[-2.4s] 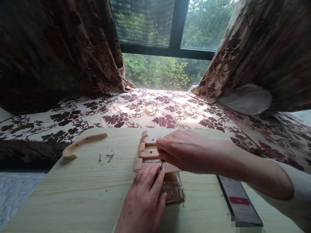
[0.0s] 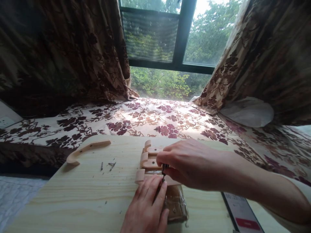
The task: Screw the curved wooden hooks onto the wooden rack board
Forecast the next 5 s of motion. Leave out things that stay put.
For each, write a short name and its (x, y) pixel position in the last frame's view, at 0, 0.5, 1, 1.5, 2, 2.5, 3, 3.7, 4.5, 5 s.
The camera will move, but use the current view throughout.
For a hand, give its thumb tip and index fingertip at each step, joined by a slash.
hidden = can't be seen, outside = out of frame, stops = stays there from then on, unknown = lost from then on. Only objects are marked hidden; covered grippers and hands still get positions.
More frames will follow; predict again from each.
black-handled screwdriver: (165, 168) (165, 171) (166, 166) (167, 166) (167, 168) (165, 172) (165, 170) (167, 170) (166, 175) (167, 172)
right hand: (168, 169)/(171, 173) (166, 169)/(173, 172) (169, 167)/(173, 169) (168, 164)/(175, 169) (168, 165)/(172, 169) (164, 165)/(168, 166) (165, 164)/(171, 166) (169, 168)/(173, 171) (168, 169)/(173, 174) (173, 169)/(175, 176)

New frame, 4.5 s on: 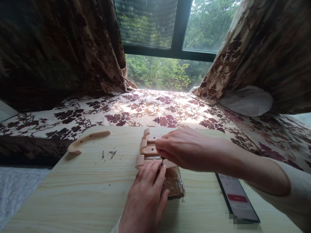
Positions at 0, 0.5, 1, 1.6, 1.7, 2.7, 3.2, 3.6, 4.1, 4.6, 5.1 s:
right hand: (165, 153)/(170, 158) (170, 153)/(172, 159) (168, 155)/(170, 158) (164, 153)/(169, 158) (163, 149)/(167, 155) (164, 152)/(171, 156) (168, 154)/(174, 160) (169, 154)/(172, 156) (162, 149)/(170, 151) (161, 145)/(169, 149) (160, 149)/(168, 154)

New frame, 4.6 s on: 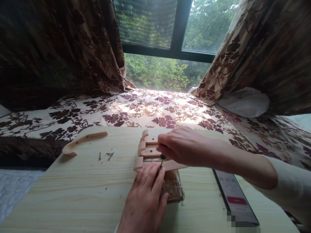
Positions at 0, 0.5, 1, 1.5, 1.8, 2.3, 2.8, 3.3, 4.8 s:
black-handled screwdriver: (163, 156) (162, 159) (161, 164) (162, 162) (163, 156) (164, 157) (163, 159) (161, 164) (162, 157)
right hand: (160, 147)/(169, 151) (159, 152)/(167, 156) (162, 159)/(166, 165) (163, 158)/(169, 161) (162, 151)/(168, 153) (162, 151)/(169, 155) (164, 155)/(170, 159) (164, 160)/(164, 165) (162, 151)/(169, 154)

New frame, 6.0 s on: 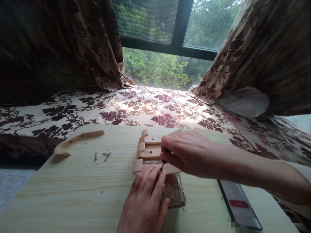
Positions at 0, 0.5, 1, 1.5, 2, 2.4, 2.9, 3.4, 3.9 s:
black-handled screwdriver: (165, 159) (165, 160) (163, 166) (166, 160) (166, 159) (162, 167) (166, 158) (164, 160) (167, 160)
right hand: (164, 155)/(170, 157) (172, 160)/(177, 166) (171, 161)/(168, 168) (172, 160)/(172, 164) (169, 158)/(174, 162) (169, 162)/(167, 169) (167, 161)/(173, 163) (163, 155)/(171, 158) (166, 155)/(175, 160)

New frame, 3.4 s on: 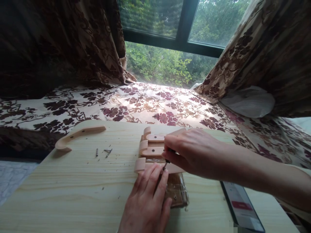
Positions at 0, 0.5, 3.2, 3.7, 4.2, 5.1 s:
black-handled screwdriver: (168, 160) (171, 159) (190, 169) (173, 163) (171, 162) (168, 160)
left hand: (164, 195)/(169, 172) (161, 194)/(167, 172) (167, 196)/(168, 172) stops
right hand: (167, 155)/(176, 158) (171, 154)/(179, 160) (190, 173)/(188, 179) (181, 163)/(184, 170) unknown

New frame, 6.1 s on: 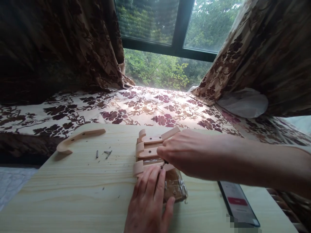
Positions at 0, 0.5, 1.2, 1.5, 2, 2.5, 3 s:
black-handled screwdriver: (166, 161) (168, 157) (164, 161) (163, 167) (163, 166) (166, 158) (163, 163)
right hand: (173, 158)/(172, 166) (175, 157)/(174, 158) (170, 159)/(166, 160) (169, 162)/(170, 166) (167, 162)/(168, 167) (171, 158)/(168, 160) (163, 154)/(169, 160)

